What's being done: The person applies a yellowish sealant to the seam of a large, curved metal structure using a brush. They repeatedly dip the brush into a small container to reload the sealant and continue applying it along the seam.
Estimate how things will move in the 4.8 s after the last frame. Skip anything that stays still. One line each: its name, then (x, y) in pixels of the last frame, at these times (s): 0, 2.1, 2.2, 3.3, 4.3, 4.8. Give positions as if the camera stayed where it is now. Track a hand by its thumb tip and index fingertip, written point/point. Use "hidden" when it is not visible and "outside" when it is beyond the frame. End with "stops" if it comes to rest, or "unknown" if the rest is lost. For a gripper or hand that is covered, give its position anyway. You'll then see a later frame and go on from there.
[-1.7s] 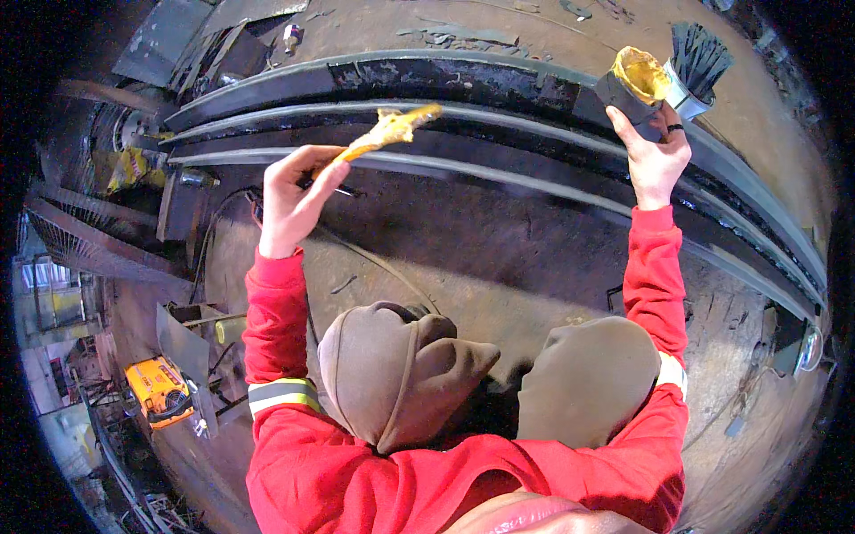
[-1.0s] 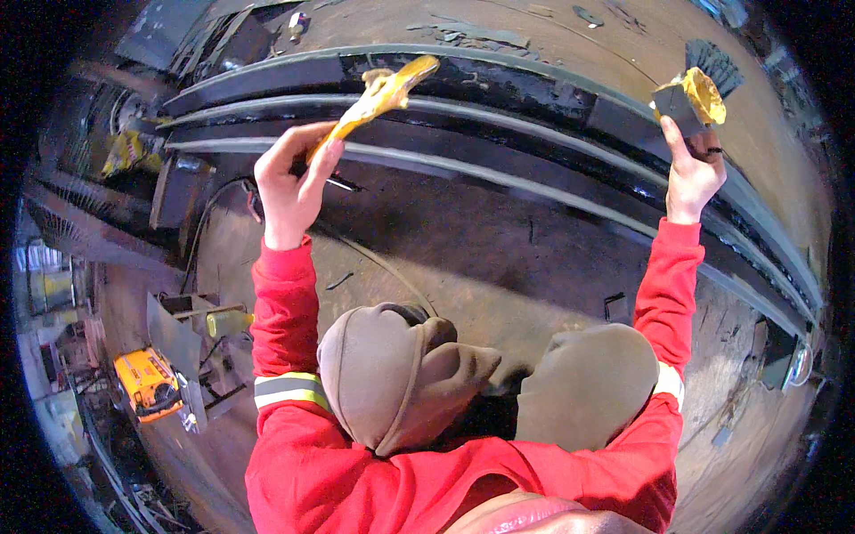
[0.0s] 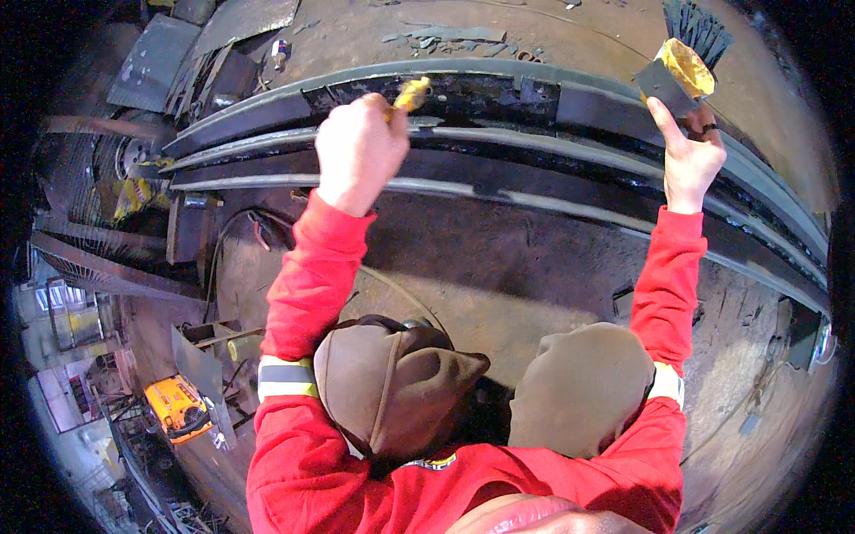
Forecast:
yellow-handled brush: (406, 99) (425, 97) (430, 100) (423, 110) (308, 116) (331, 108)
left hand: (398, 109)/(381, 118) (411, 109)/(391, 116) (420, 111)/(400, 117) (419, 117)/(396, 121) (313, 129)/(301, 143) (323, 121)/(310, 133)

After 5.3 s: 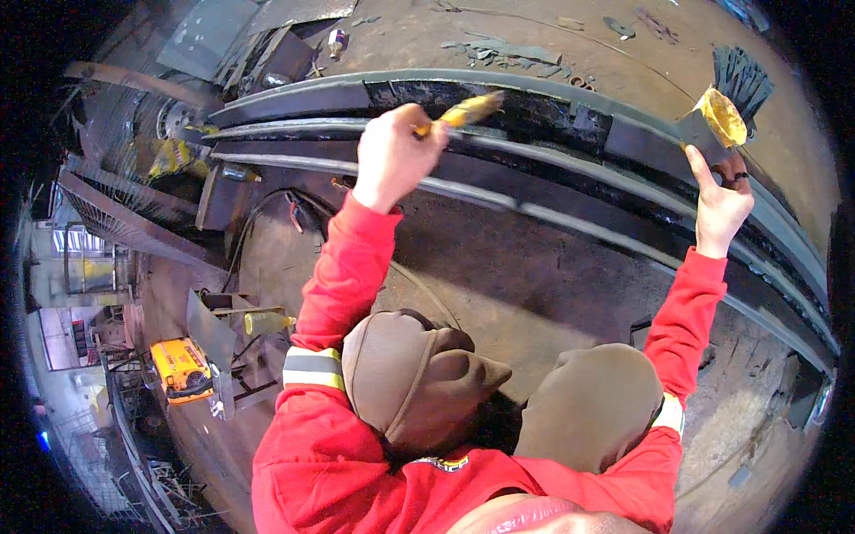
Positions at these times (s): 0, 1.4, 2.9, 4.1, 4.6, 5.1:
yellow-handled brush: (454, 117) (685, 150) (573, 80) outside outside (509, 111)
small dark cup of yellow sealant: (711, 125) (668, 147) (671, 124) (679, 116) (621, 49) (619, 24)
left hand: (439, 126)/(421, 128) (629, 150)/(660, 141) (537, 102)/(523, 80) outside (399, 1)/outside (492, 128)/(483, 115)
right hand: (691, 149)/(716, 136) (666, 168)/(695, 128) (665, 162)/(702, 130) (666, 150)/(691, 122) (617, 85)/(642, 64) (628, 51)/(627, 33)

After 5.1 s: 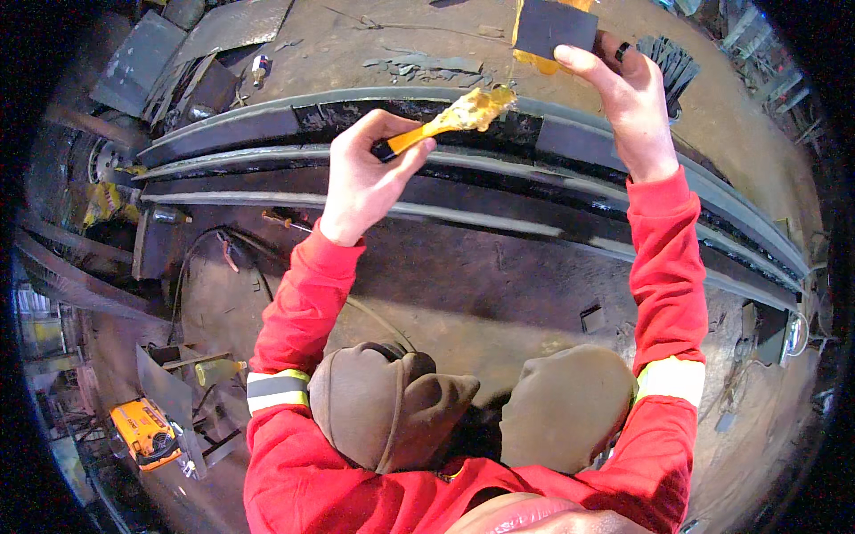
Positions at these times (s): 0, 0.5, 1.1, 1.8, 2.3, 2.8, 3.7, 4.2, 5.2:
yellow-handled brush: (444, 123) (378, 24) (377, 86) (405, 127) (430, 139) (412, 143) (422, 144) (443, 144) (419, 135)
small dark cup of yellow sealant: (554, 29) (567, 84) (628, 97) (643, 105) stops
left hand: (427, 141)/(418, 129) (361, 62)/(349, 55) (346, 111)/(337, 102) (386, 134)/(371, 133) (415, 146)/(400, 145) (394, 154)/(376, 157) (404, 160)/(387, 160) (429, 161)/(412, 160) (401, 151)/(380, 157)
right hand: (564, 55)/(560, 37) (572, 116)/(576, 96) (620, 123)/(636, 107) (631, 130)/(645, 116) (635, 134)/(650, 118) stops

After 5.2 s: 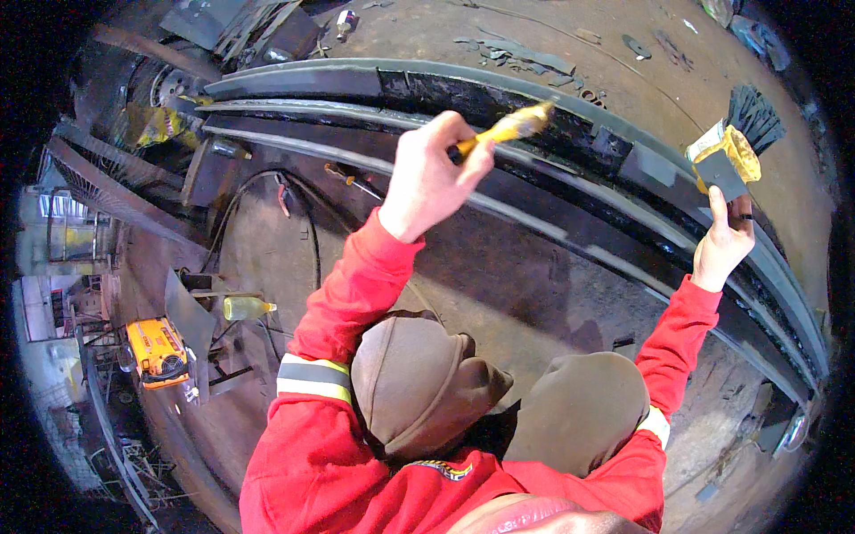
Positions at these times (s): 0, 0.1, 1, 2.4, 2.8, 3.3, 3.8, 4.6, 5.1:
yellow-handled brush: (505, 129) (453, 109) (382, 85) (367, 80) (653, 144) (707, 198) (661, 167) outside (351, 97)
small dark cup of yellow sealant: (724, 163) (723, 160) (723, 160) (711, 168) (697, 188) (687, 197) (679, 177) (700, 161) (714, 163)
left hand: (483, 141)/(461, 142) (442, 127)/(423, 126) (374, 99)/(352, 104) (343, 85)/(341, 100) (589, 118)/(611, 87) (681, 203)/(681, 183) (653, 158)/(631, 151) (378, 26)/(386, 17) (340, 108)/(326, 106)
right hand: (714, 188)/(728, 174) (712, 186)/(727, 172) (710, 187)/(728, 174) (689, 195)/(727, 170) (679, 211)/(727, 181) (663, 213)/(712, 189) (667, 203)/(714, 182) (682, 187)/(721, 171) (696, 187)/(729, 176)

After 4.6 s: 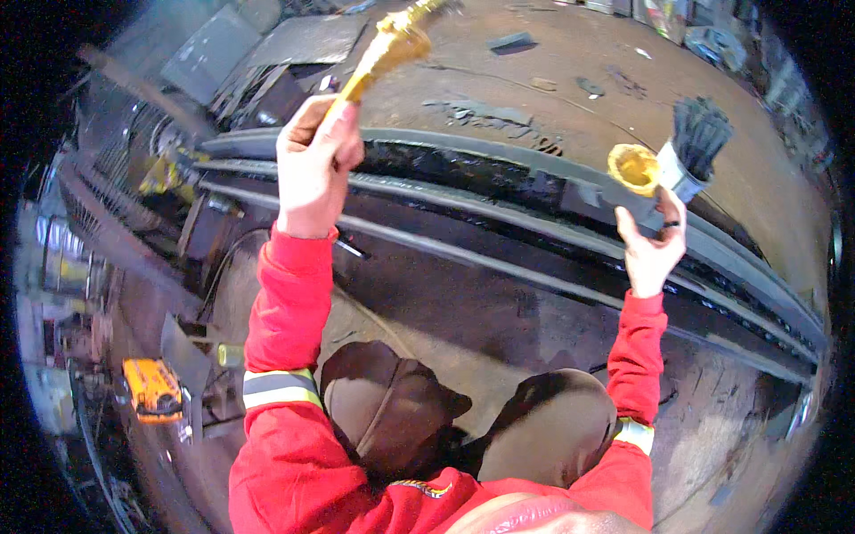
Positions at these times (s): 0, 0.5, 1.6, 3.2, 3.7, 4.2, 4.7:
yellow-handled brush: (374, 60) (333, 162) (334, 164) (542, 195) (631, 209) (632, 221) (633, 235)
small dark cup of yellow sealant: (636, 180) (651, 179) (651, 180) (633, 213) (622, 209) (635, 224) (627, 229)
left hand: (347, 110)/(353, 102) (324, 172)/(313, 169) (330, 172)/(320, 169) (482, 194)/(485, 161) (615, 243)/(601, 231) (608, 241)/(602, 230) (620, 241)/(601, 216)
right hand: (621, 208)/(657, 184) (637, 205)/(668, 187) (637, 207)/(668, 188) (623, 233)/(661, 197) (612, 236)/(656, 207) (598, 236)/(646, 203) (602, 243)/(650, 215)

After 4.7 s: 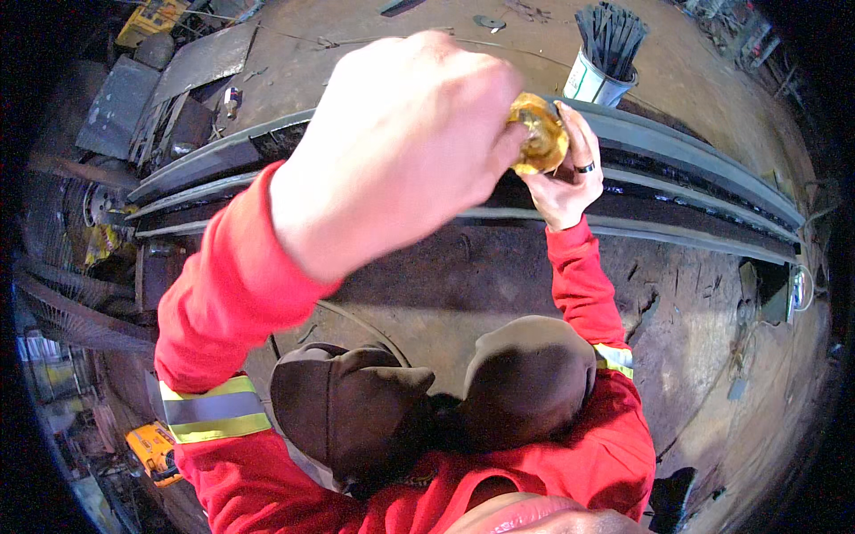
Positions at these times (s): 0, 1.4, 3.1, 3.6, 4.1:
yellow-handled brush: (524, 125) (372, 94) (410, 131) (403, 137) (425, 133)
small dark cup of yellow sealant: (538, 135) (517, 99) (555, 76) (553, 79) (550, 84)
left hand: (511, 136)/(477, 116) (337, 131)/(342, 146) (402, 142)/(384, 137) (386, 143)/(383, 132) (401, 139)/(400, 132)
right hand: (517, 158)/(559, 114) (509, 133)/(548, 99) (540, 105)/(580, 84) stops

